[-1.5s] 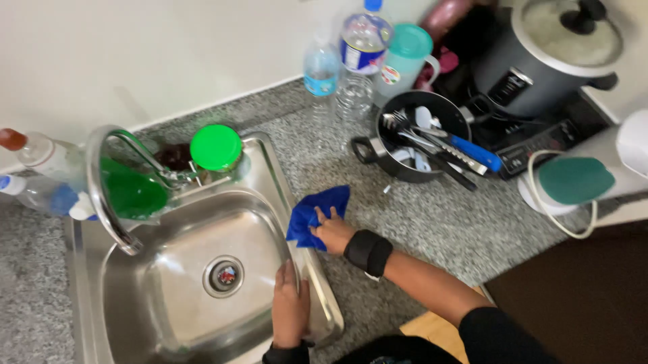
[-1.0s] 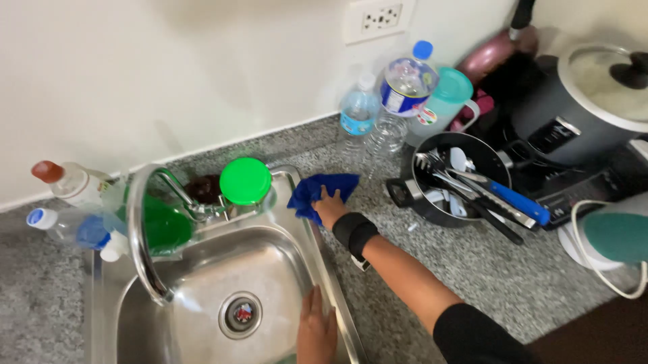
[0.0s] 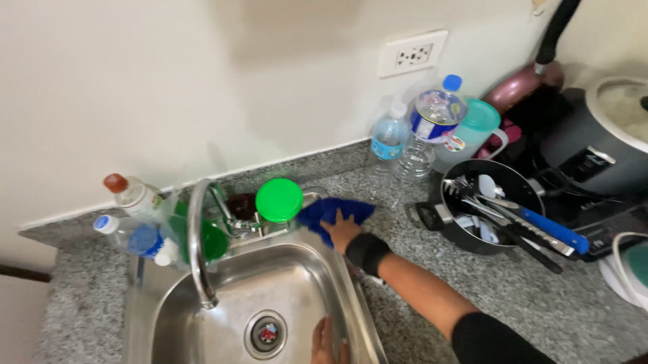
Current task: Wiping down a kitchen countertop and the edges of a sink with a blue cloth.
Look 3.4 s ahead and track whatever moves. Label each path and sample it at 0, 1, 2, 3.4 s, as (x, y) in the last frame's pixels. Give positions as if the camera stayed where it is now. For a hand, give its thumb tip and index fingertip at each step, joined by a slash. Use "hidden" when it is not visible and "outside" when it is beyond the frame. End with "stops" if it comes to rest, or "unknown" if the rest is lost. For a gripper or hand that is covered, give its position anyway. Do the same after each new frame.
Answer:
blue cloth: (334, 215) (351, 263) (440, 338) (512, 314)
black pot filled with utensils: (489, 206) (489, 206) (489, 206) (422, 207)
left hand: (340, 338)/(326, 316) (335, 340)/(322, 315) (396, 341)/(386, 310) (340, 227)/(333, 223)
right hand: (331, 235)/(321, 221) (354, 289)/(339, 274) outside/(427, 339) (527, 351)/(509, 332)

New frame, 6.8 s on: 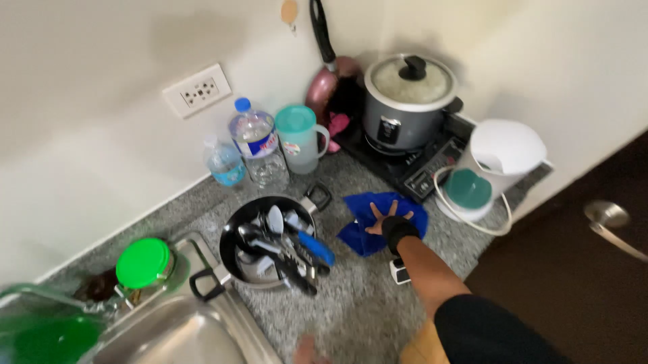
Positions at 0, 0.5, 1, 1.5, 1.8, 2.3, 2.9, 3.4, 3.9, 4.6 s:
blue cloth: (381, 220) (365, 291) (368, 301) (363, 307) (362, 314) (313, 279) (277, 231) (402, 273) (463, 331) (490, 272)
black pot filled with utensils: (267, 242) (267, 242) (291, 226) (324, 186) (325, 181) stops
right hand: (363, 230)/(372, 203) (350, 310)/(350, 274) (356, 327)/(348, 289) (350, 336)/(338, 295) (354, 345)/(338, 304) (307, 285)/(289, 265) (281, 240)/(264, 225) (387, 283)/(379, 259) (473, 346)/(477, 327) (502, 263)/(503, 251)

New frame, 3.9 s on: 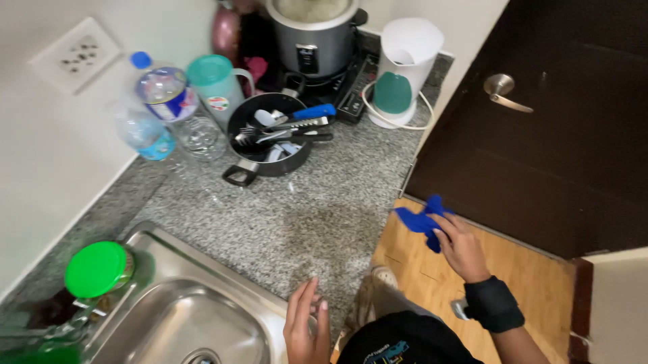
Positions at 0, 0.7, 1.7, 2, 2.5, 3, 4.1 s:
blue cloth: (425, 221) (431, 167) (414, 64) (427, 71) (398, 54) (396, 117) (393, 139)
left hand: (321, 302)/(314, 280) (373, 204)/(368, 183) (395, 116)/(382, 81) (398, 121)/(381, 85) (400, 124)/(382, 85) (403, 125)/(382, 84) (399, 121)/(386, 79)
right hand: (436, 230)/(435, 214) (438, 156)/(436, 146) (422, 59)/(415, 43) (434, 53)/(432, 41) (391, 58)/(379, 46) (402, 99)/(406, 90) (395, 129)/(391, 118)

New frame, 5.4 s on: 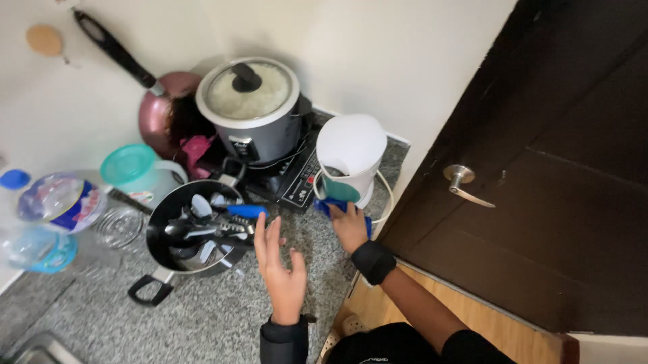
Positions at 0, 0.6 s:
blue cloth: (342, 213) (299, 200)
left hand: (289, 251)/(278, 217) (270, 273)/(252, 240)
right hand: (338, 219)/(335, 209) (313, 206)/(298, 183)

